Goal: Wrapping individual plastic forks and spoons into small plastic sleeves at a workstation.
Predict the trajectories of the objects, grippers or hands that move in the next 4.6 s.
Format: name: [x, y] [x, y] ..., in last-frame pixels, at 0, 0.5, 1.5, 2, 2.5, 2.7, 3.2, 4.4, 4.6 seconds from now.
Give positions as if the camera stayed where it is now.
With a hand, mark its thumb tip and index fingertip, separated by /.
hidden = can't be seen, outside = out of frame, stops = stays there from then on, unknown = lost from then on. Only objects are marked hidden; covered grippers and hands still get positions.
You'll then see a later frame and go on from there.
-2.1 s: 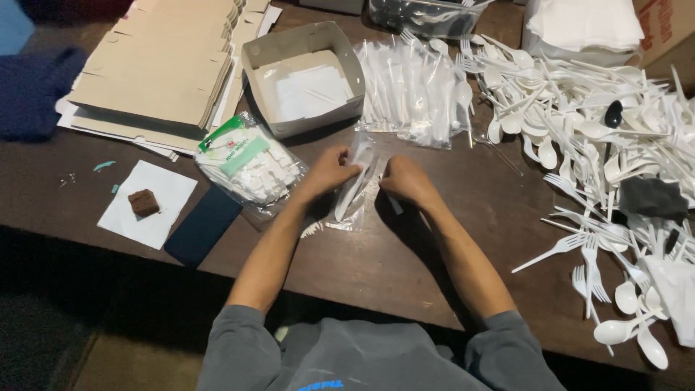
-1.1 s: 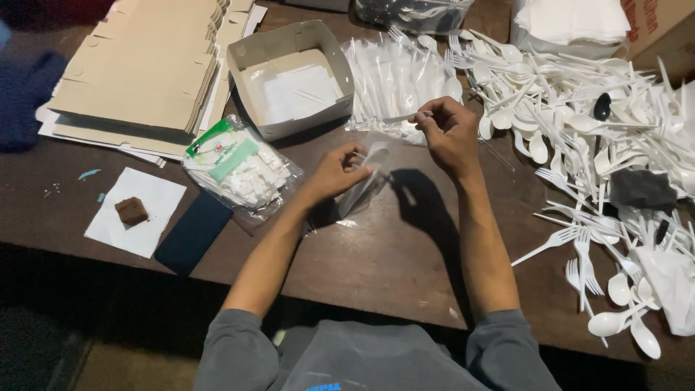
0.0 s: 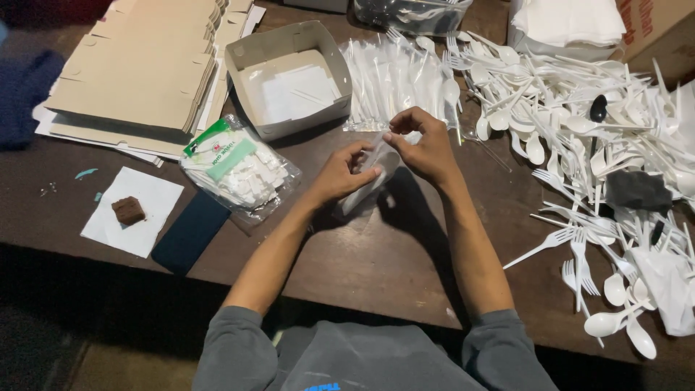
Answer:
clear sleeve filled with cutlery: [369, 178] [368, 171] [382, 140] [377, 126] [373, 141] [384, 151] [403, 123] hidden hidden
left hand: [378, 170]/[373, 148] [376, 159]/[372, 133] [390, 116]/[382, 99] [372, 101]/[364, 84] [364, 105]/[361, 100] [382, 111]/[380, 108] [379, 91]/[375, 75] [335, 129]/[331, 118] [338, 136]/[332, 125]
right hand: [386, 135]/[391, 124] [389, 134]/[395, 121] [393, 126]/[399, 117] [384, 136]/[389, 125] [381, 152]/[385, 140] [388, 159]/[393, 151] [405, 132]/[410, 126] [327, 66]/[330, 61] [308, 86]/[314, 64]

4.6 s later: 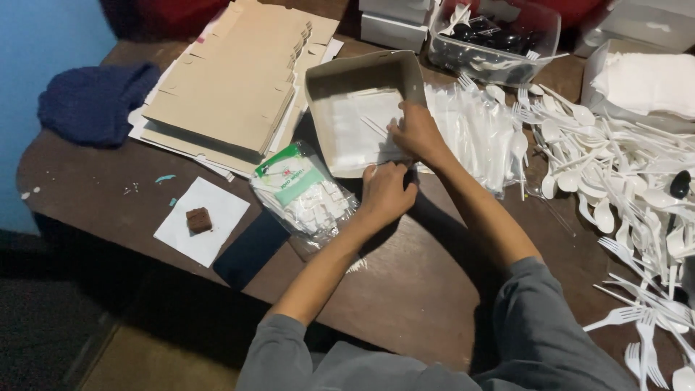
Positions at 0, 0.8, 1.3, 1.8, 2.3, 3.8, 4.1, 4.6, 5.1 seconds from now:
white paper napkin: [375, 123] [374, 128] [374, 128] [379, 131] [384, 127] [469, 249] [473, 247] [470, 260] [470, 260]
left hand: [413, 183]/[406, 170] [415, 180]/[406, 168] [415, 178]/[407, 164] [415, 178]/[408, 164] [415, 178]/[408, 165] [470, 255]/[478, 234] [491, 271]/[492, 248] [464, 218]/[459, 216] [334, 149]/[319, 137]
right hand: [389, 131]/[397, 110] [378, 121]/[393, 99] [382, 118]/[386, 107] [382, 116]/[387, 111] [389, 101]/[397, 97] [518, 250]/[535, 232] [515, 254]/[530, 234] [510, 231]/[519, 212] [388, 126]/[391, 124]

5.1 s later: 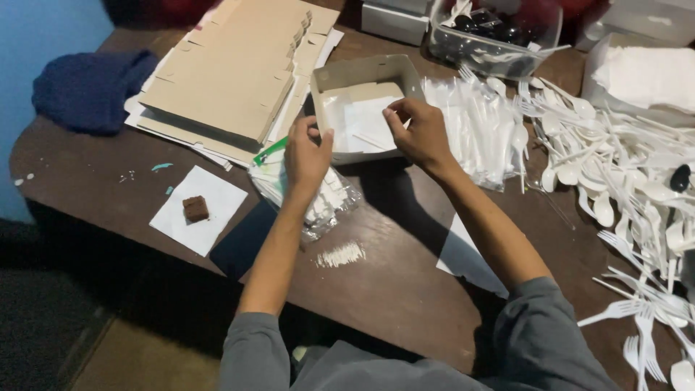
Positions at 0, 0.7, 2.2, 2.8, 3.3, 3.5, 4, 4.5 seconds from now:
empty clear plastic sleeve: hidden [335, 118] [472, 160] [486, 207] [479, 200] stops
left hand: [330, 134]/[315, 122] [333, 144]/[318, 122] [487, 176]/[473, 112] [451, 178]/[451, 172] [448, 189]/[455, 190] [445, 184]/[452, 183] [531, 233]/[537, 236] [614, 342]/[598, 327]
right hand: [385, 110]/[388, 109] [348, 129]/[345, 97] [489, 141]/[489, 124] [544, 205]/[539, 193] [529, 201]/[537, 199] [544, 196]/[550, 196] [676, 255]/[679, 259] [667, 355]/[674, 356]

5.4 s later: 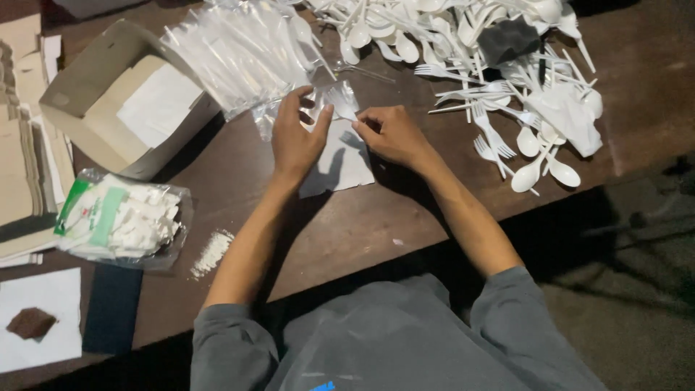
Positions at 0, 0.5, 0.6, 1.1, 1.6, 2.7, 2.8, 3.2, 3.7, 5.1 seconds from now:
white plastic fork: [347, 112] [318, 149] [318, 148] [322, 146] [323, 145] hidden hidden hidden hidden hidden
left hand: [328, 108]/[312, 90] [298, 131]/[296, 130] [294, 129]/[291, 130] [292, 127]/[284, 125] [286, 121]/[287, 121] [326, 126]/[311, 103] [321, 129]/[311, 109] [297, 128]/[297, 118] [299, 134]/[295, 128] [268, 118]/[264, 114]
right hand: [355, 121]/[355, 125] [328, 153]/[328, 147] [329, 157]/[325, 148] [330, 151]/[331, 150] [351, 53]/[356, 33] [301, 115]/[304, 120] [297, 122]/[301, 126] [311, 144]/[318, 132] [326, 156]/[328, 150] [325, 140]/[329, 132]

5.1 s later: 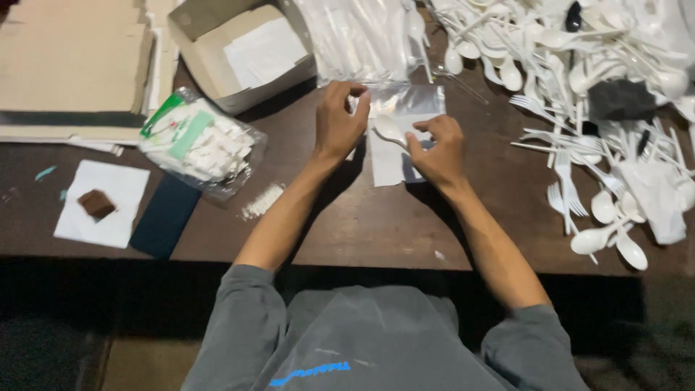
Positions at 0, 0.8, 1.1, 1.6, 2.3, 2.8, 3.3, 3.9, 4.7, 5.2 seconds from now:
white paper napkin: [396, 159] [396, 159] [396, 159] [396, 159] [396, 159] [396, 159] [396, 159] [411, 154] [399, 161] [399, 162]
paper-wrapped toothpick: hidden hidden hidden [72, 175] [256, 122] [351, 140] [359, 116] stops
left hand: [368, 94]/[365, 89] [185, 145]/[178, 134] [190, 139]/[180, 132] [194, 140]/[181, 134] [317, 99]/[316, 91] [333, 129]/[339, 127] [353, 111]/[357, 102] [404, 137]/[396, 138] [393, 141]/[391, 137] [398, 137]/[400, 122]
right hand: [407, 133]/[413, 127] [234, 157]/[236, 145] [231, 161]/[233, 155] [237, 146]/[232, 140] [342, 126]/[338, 124] [373, 131]/[377, 131] [434, 126]/[444, 119] [426, 132]/[439, 131] [409, 152]/[409, 151] [403, 154]/[405, 155]

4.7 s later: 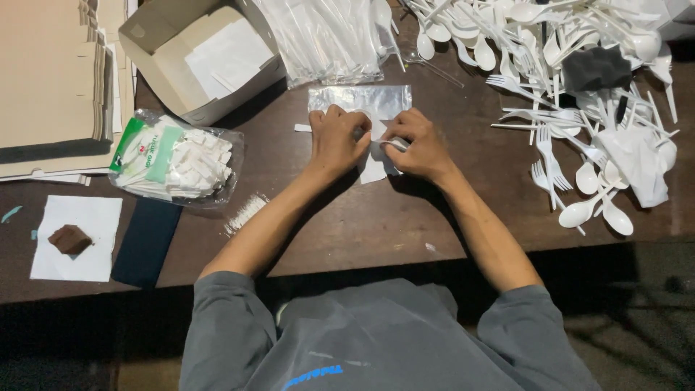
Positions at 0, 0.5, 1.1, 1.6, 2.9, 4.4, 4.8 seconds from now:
white paper napkin: [377, 155] [377, 156] [380, 154] [383, 153] [381, 146] [378, 140] [380, 134]
white plastic spoon: [389, 140] [385, 140] [385, 135] [388, 134] [380, 131] stops
left hand: [369, 135]/[366, 131] [373, 131]/[373, 115] [371, 136]/[374, 112] [377, 138]/[383, 130] [382, 136]/[384, 122] [381, 132]/[386, 122] [380, 139]/[381, 128]
right hand: [386, 145]/[386, 144] [380, 147]/[383, 148] [386, 144]/[394, 138] [388, 139]/[393, 131] [387, 138]/[384, 133] [395, 129]/[388, 121] [393, 128]/[392, 127]

